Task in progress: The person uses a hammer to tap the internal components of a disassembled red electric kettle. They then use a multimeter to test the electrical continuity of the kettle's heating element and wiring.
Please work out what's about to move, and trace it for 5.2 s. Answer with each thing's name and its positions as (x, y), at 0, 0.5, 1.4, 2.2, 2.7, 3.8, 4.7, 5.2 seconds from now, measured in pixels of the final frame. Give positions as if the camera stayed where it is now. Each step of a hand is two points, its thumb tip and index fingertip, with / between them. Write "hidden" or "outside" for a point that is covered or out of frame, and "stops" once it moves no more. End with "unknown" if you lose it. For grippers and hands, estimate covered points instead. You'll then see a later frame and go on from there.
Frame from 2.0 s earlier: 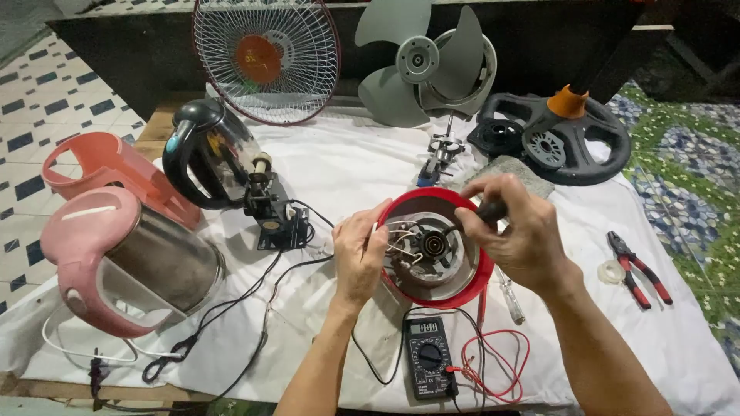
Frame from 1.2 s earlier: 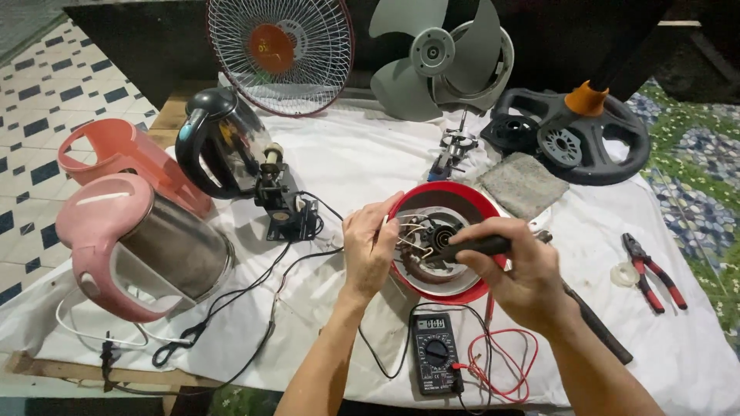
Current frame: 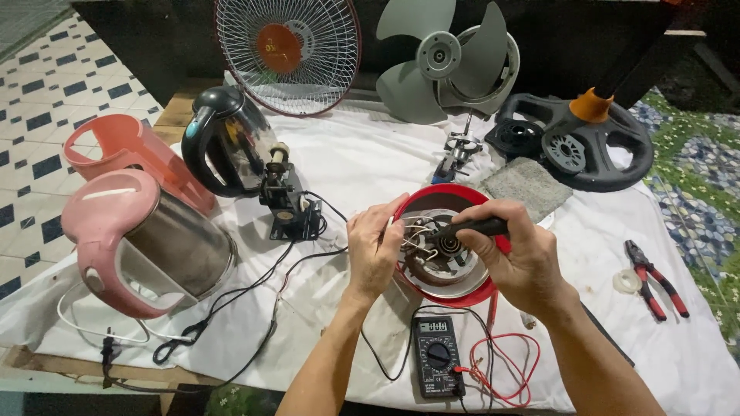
black-handled screwdriver: (468, 229) (458, 227) (444, 235) (526, 206) (504, 207) (508, 225) (496, 239) (490, 236)
right hand: (461, 232)/(470, 214) (447, 229)/(432, 198) (445, 237)/(421, 193) (520, 202)/(538, 186) (500, 198)/(515, 186) (500, 220)/(515, 210) (490, 236)/(497, 224) (477, 245)/(479, 213)

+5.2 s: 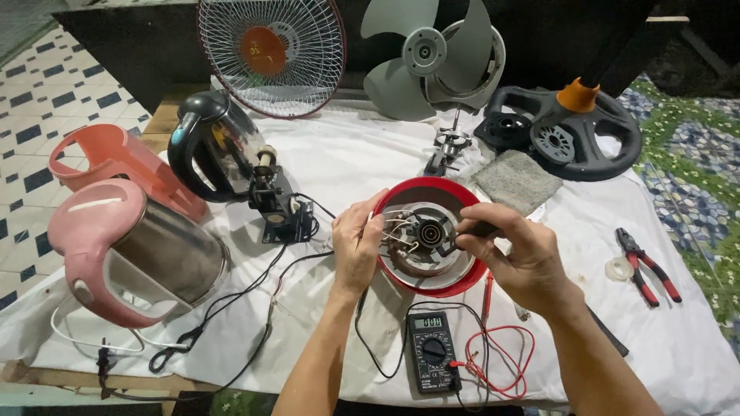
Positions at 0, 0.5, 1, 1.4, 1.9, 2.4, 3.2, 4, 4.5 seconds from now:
black-handled screwdriver: (474, 231) (485, 233) (500, 200) (490, 198) (482, 199) (478, 192) (488, 203) (486, 205) (457, 211)
right hand: (462, 240)/(462, 208) (453, 230)/(467, 222) (497, 198)/(512, 181) (492, 194)/(504, 178) (467, 200)/(478, 173) (470, 193)/(468, 167) (465, 197)/(483, 194) (480, 199)/(496, 178) (439, 216)/(444, 192)

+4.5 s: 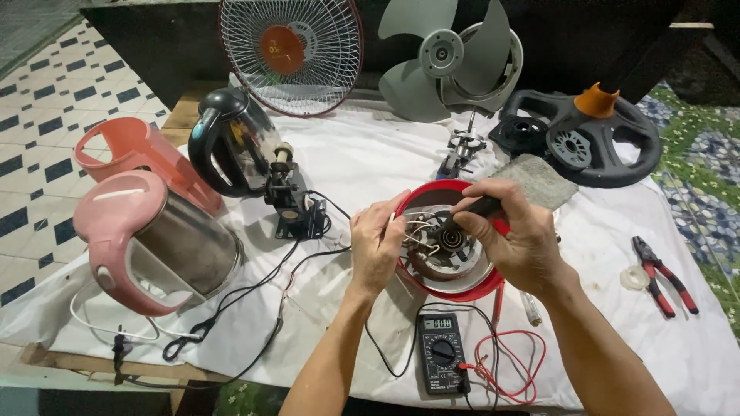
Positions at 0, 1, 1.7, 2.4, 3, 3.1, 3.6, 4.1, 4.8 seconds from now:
black-handled screwdriver: (474, 211) (457, 214) (515, 205) (493, 209) (503, 208) (503, 206) (491, 218) (476, 211) (463, 208)
right hand: (456, 216)/(462, 192) (433, 227)/(447, 205) (505, 193)/(525, 187) (479, 209)/(471, 175) (483, 202)/(499, 189) (490, 203)/(504, 186) (482, 219)/(494, 201) (464, 213)/(474, 198) (440, 220)/(454, 207)

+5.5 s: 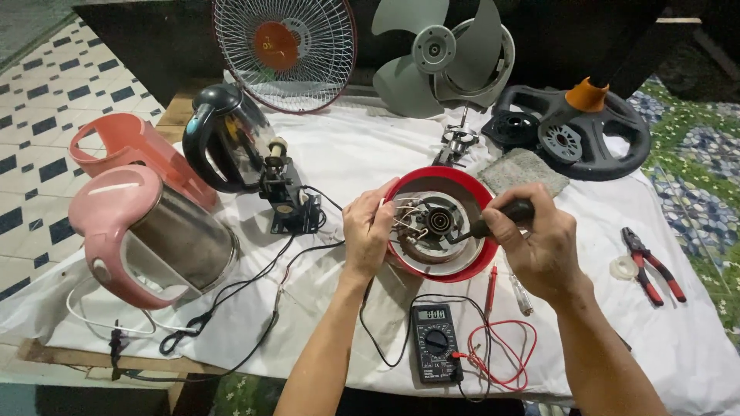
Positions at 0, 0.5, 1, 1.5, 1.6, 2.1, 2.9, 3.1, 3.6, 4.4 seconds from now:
red electric kettle: (441, 224) (440, 224) (441, 224) (444, 222) (440, 221) (441, 220) (440, 221) (438, 224) (448, 242) (449, 243)
black-handled screwdriver: (497, 221) (483, 219) (487, 216) (494, 198) (510, 187) (487, 177) (481, 173) (510, 205) (463, 262) (469, 246)
left hand: (393, 203)/(398, 177) (393, 204)/(398, 178) (396, 204)/(402, 178) (395, 201)/(402, 175) (390, 199)/(398, 175) (391, 199)/(399, 174) (392, 196)/(400, 173) (389, 202)/(397, 179) (397, 221)/(407, 196) (399, 224)/(409, 198)
right hand: (488, 207)/(499, 204) (461, 226)/(456, 207) (447, 218)/(457, 208) (481, 195)/(493, 181) (505, 180)/(523, 167) (482, 173)/(497, 154) (473, 164)/(474, 144) (497, 204)/(502, 190) (469, 270)/(476, 254) (468, 252)/(479, 234)

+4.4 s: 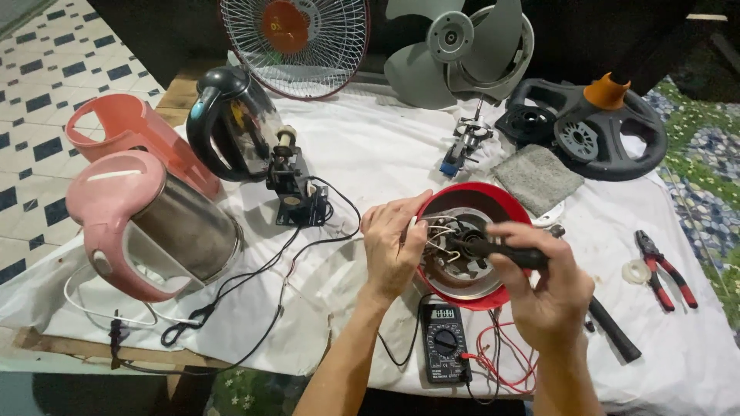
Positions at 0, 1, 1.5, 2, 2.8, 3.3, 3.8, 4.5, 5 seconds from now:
red electric kettle: (473, 245) (464, 239) (468, 240) (468, 235) (463, 234) (467, 235) (471, 238) (461, 234) (462, 235)
black-handled screwdriver: (499, 252) (460, 227) (513, 207) (539, 205) (517, 194) (523, 195) (520, 195) (515, 235) (572, 267)
left hand: (421, 224)/(431, 196) (420, 216)/(426, 186) (422, 215)/(428, 186) (416, 210)/(424, 180) (413, 210)/(421, 181) (415, 211)/(426, 185) (425, 213)/(433, 184) (417, 210)/(425, 181) (417, 211)/(426, 180)
right hand: (498, 258)/(511, 240) (468, 236)/(449, 209) (482, 203)/(491, 196) (539, 187)/(544, 185) (515, 191)/(501, 160) (496, 192)/(503, 171) (501, 195)/(524, 170) (496, 242)/(507, 221) (571, 265)/(579, 262)

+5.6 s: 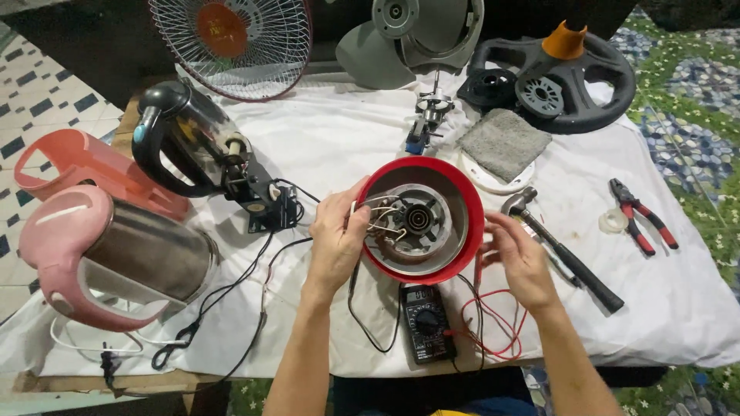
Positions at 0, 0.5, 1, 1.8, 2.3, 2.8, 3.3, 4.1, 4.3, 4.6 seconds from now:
red electric kettle: (420, 220) (433, 205) (411, 191) (395, 200) stops
red multimeter probe: (479, 268) (479, 268) (479, 268) (483, 254) (500, 245) (465, 264) (469, 246) (459, 287) (460, 288) (463, 265)
black multimeter probe: (354, 277) (354, 277) (354, 277) (354, 277) (351, 284) (356, 294) (367, 293) (326, 286) (306, 285) (353, 275)
left hand: (366, 209)/(368, 179) (382, 194)/(385, 160) (379, 232)/(389, 190) (369, 267)/(363, 223) (358, 287)/(351, 267) (355, 311)/(351, 288) (374, 312)/(374, 282) (293, 295)/(314, 286) (271, 297)/(292, 285) (331, 273)/(351, 267)
right hand: (498, 228)/(482, 213) (476, 223)/(469, 182) (460, 234)/(465, 186) (478, 254)/(483, 244) (504, 253)/(496, 231) (469, 259)/(459, 254) (458, 242)/(448, 238) (472, 291)/(454, 285) (479, 293)/(462, 285) (471, 265)/(460, 260)

